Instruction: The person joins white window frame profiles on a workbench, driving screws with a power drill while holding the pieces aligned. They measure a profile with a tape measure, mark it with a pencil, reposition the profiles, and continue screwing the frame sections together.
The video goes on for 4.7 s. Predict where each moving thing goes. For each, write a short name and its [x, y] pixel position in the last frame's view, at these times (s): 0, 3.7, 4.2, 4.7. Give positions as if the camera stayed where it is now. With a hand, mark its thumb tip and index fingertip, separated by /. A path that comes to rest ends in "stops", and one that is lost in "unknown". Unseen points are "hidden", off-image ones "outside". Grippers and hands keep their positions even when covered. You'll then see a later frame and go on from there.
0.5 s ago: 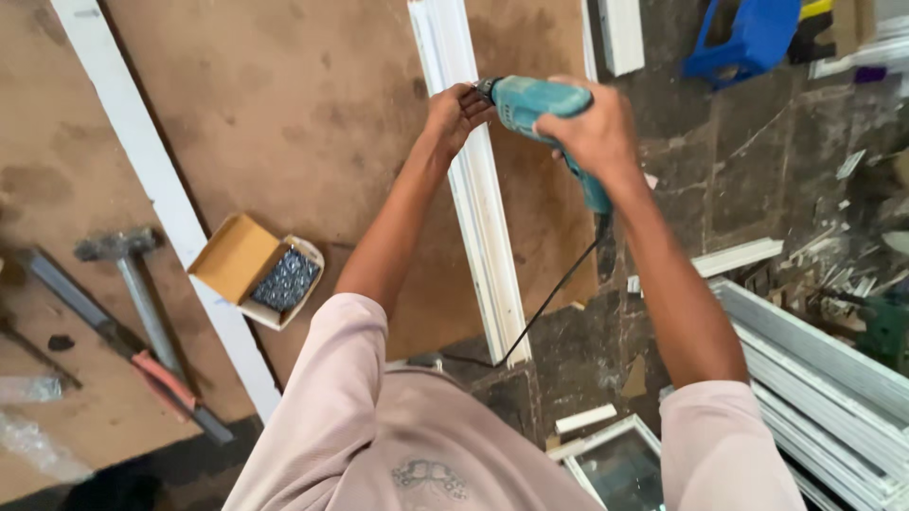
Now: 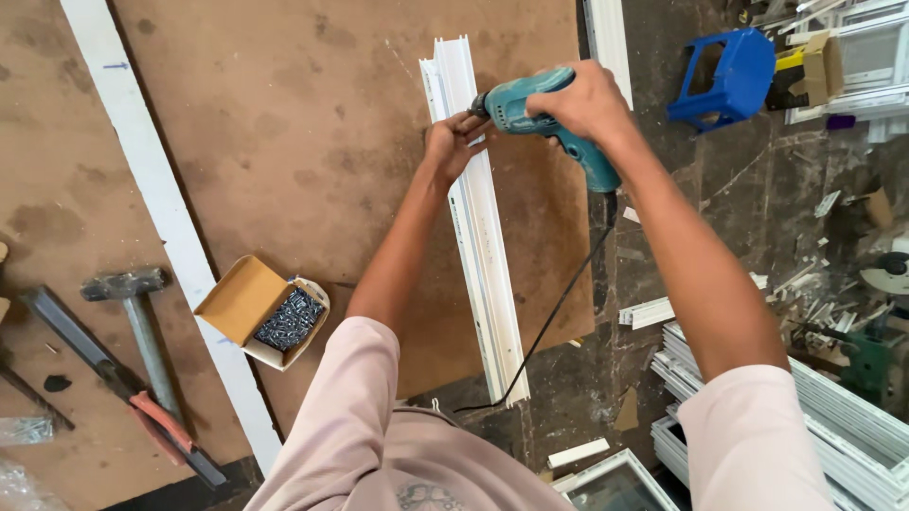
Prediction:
teal power drill: [547, 114] [500, 103] [509, 99] [455, 280]
left hand: [467, 114]/[490, 96] [527, 50]/[522, 59] [474, 333]/[464, 336] [454, 347]/[467, 333]
right hand: [528, 105]/[538, 90] [527, 102]/[548, 109] [549, 128]/[566, 110] [510, 369]/[525, 329]

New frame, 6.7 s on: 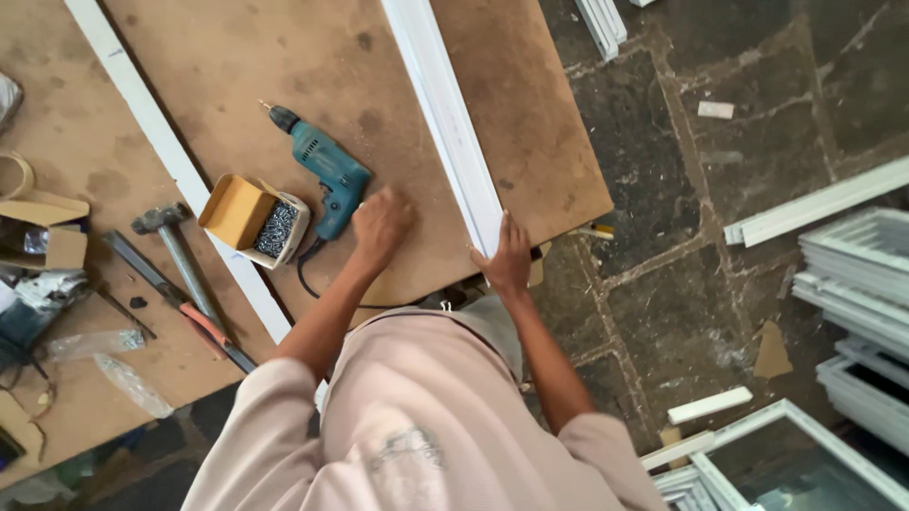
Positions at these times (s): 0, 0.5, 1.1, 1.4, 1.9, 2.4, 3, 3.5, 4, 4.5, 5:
wide white frame profile: [447, 106] [448, 133] [468, 193] [468, 193] [459, 181] [457, 185] [450, 175] [448, 168] stops
small white tape measure: [392, 224] [412, 238] [507, 352] [514, 362] [534, 374] [532, 355] [531, 336] [532, 331] [540, 354] [529, 342] [521, 329]
left hand: [413, 202]/[391, 192] [435, 258]/[415, 238] [535, 394]/[540, 379] [551, 407]/[552, 393] [552, 359]/[568, 335] [561, 349]/[555, 348] [558, 326]/[553, 325] [560, 312]/[554, 313] [509, 290]/[555, 274] [505, 290]/[548, 272] [503, 289]/[548, 269]
right hand: [470, 247]/[508, 206] [482, 276]/[516, 236] [546, 383]/[539, 368] [558, 414]/[550, 397] [567, 405]/[561, 408] [569, 380]/[570, 377] [562, 349]/[563, 346] [562, 336]/[562, 332] [565, 352]/[567, 353] [557, 341]/[559, 342] [550, 324]/[552, 324]

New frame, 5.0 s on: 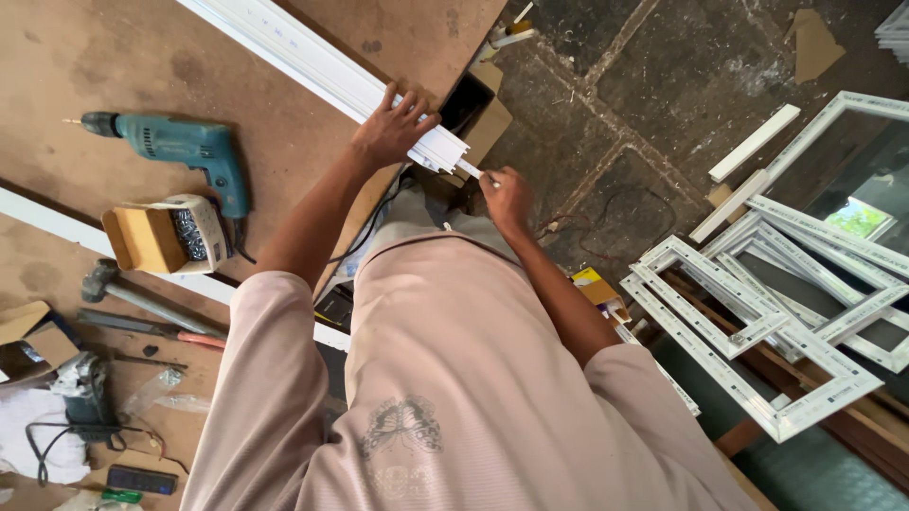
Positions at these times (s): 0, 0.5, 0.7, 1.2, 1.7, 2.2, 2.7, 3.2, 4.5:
wide white frame profile: [305, 60] [305, 61] [306, 62] [287, 45] [248, 21] [203, 11] [178, 2] [261, 17] [235, 20]
small white tape measure: [493, 182] [476, 170] [473, 168] [477, 173] [524, 208] [551, 219] [555, 206] [541, 209] hidden
left hand: [415, 160]/[444, 111] [413, 159]/[443, 110] [415, 158]/[444, 109] [371, 149]/[408, 80] [370, 133]/[406, 86] [231, 64]/outside [192, 73]/outside [376, 108]/[393, 80] [382, 164]/[392, 123]
right hand: [479, 169]/[484, 166] [459, 156]/[464, 156] [454, 153]/[461, 155] [457, 159]/[464, 159] [512, 199]/[514, 200] [542, 204]/[545, 211] [548, 198]/[546, 198] [529, 194]/[530, 195] [392, 66]/[380, 84]

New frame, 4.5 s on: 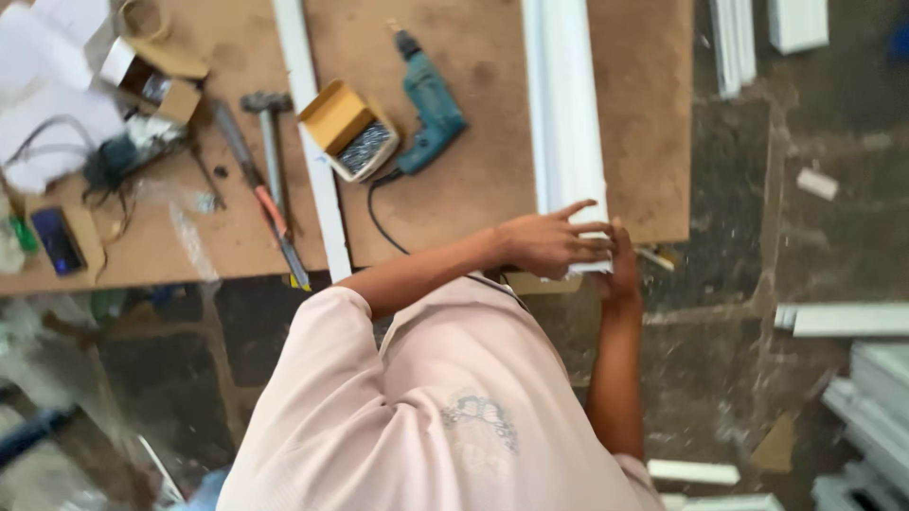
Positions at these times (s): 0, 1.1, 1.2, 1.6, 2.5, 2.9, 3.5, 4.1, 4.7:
wide white frame profile: [571, 114] [543, 81] [548, 84] [551, 96] [546, 64] [587, 71] outside outside outside
thin metal file: [207, 176] [207, 176] [207, 176] [255, 205] [559, 352] [588, 320] [673, 259] [644, 179] [621, 166]
left hand: [568, 268]/[607, 257] [201, 165]/[172, 158] [201, 153]/[184, 148] [252, 170]/[245, 170] [536, 256]/[577, 247] [599, 257]/[648, 230] [644, 105]/[717, 29] [644, 42]/[719, 19] [637, 73]/[708, 16]
right hand: [620, 223]/[595, 221] [552, 204]/[570, 221] [555, 209]/[575, 223] [525, 212]/[516, 217] [571, 355]/[559, 340] [602, 341]/[595, 321] [669, 249]/[651, 237] [643, 202]/[620, 200] [629, 204]/[595, 202]

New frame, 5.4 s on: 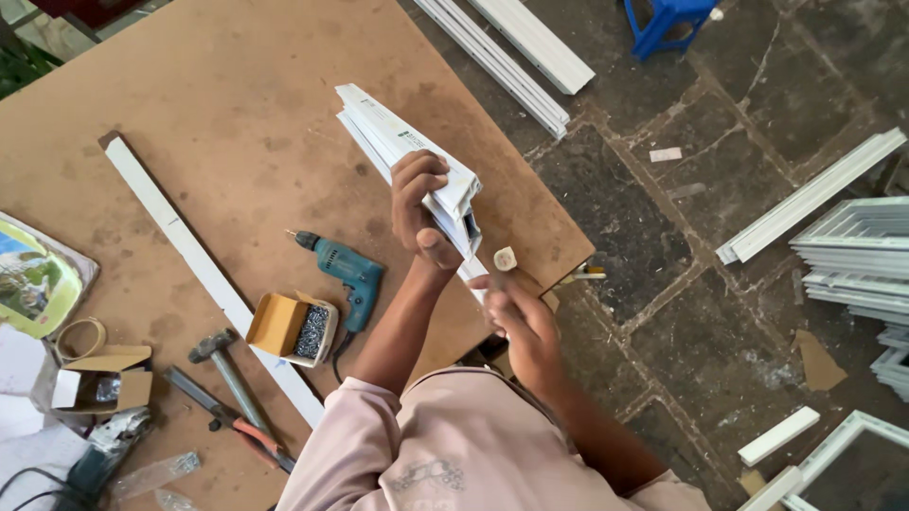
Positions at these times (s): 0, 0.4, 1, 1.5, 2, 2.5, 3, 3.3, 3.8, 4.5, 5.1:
wide white frame profile: [401, 145] [391, 143] [385, 150] [382, 152] [378, 152] [386, 154] [422, 184] [418, 176] [416, 168] [430, 196] [449, 216]
thin metal file: [491, 270] [484, 245] [630, 364] [494, 273] [607, 322] [548, 268] [516, 240] stops
left hand: [422, 236]/[439, 182] [413, 235]/[432, 182] [400, 247]/[419, 195] [397, 252]/[416, 200] [387, 250]/[406, 203] [417, 248]/[436, 207] [533, 311]/[528, 292] [534, 322]/[539, 306] [456, 235]/[435, 219] [450, 238]/[434, 221] [467, 239]/[427, 223]
right hand: [517, 312]/[498, 301] [497, 304]/[481, 303] [521, 330]/[510, 320] [506, 302]/[485, 309] [510, 311]/[491, 319] [518, 285]/[504, 295] [520, 221]/[536, 206] [465, 270]/[485, 233] [454, 222]/[464, 204] [461, 231]/[464, 213] [503, 231]/[500, 209]

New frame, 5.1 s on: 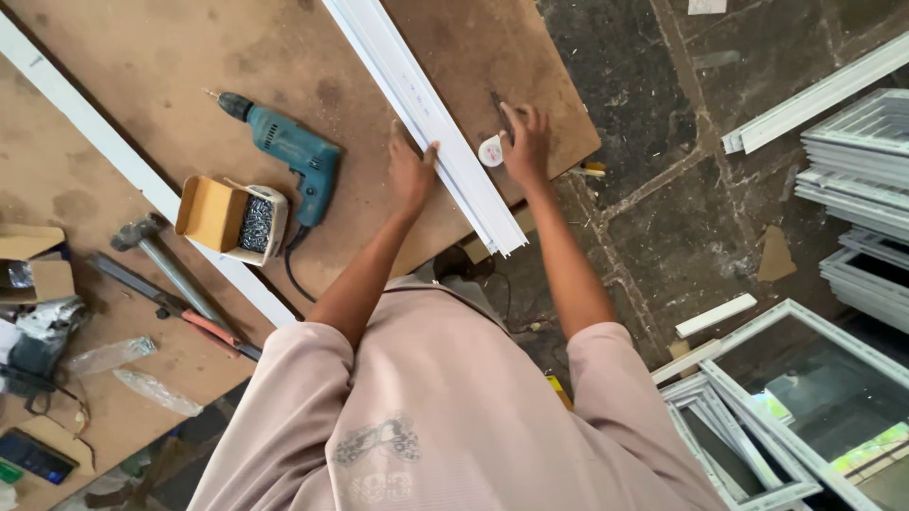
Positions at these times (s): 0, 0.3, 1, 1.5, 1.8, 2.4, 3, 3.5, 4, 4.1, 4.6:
wide white frame profile: [416, 102] [422, 101] [441, 102] [441, 102] [441, 102] [441, 102] [441, 102] [441, 102] [436, 104] stops
small white tape measure: [491, 150] [492, 157] [528, 271] [533, 289] [528, 278] [535, 274] [535, 271] [535, 268] [536, 300] [533, 297] [532, 293]
left hand: [440, 130]/[388, 103] [451, 132]/[400, 109] [528, 263]/[519, 268] [504, 234]/[498, 237] [506, 234]/[501, 232] [513, 234]/[507, 230] [512, 231]/[506, 226] [515, 228]/[509, 226] [482, 242]/[516, 201] stops
right hand: [488, 125]/[487, 91] [489, 169]/[483, 129] [539, 270]/[534, 255] [529, 284]/[529, 280] [525, 266]/[527, 264] [534, 267]/[535, 262] [534, 262]/[533, 257] [534, 261]/[534, 256] [542, 291]/[544, 287] [538, 289]/[540, 286] [535, 285]/[536, 282]

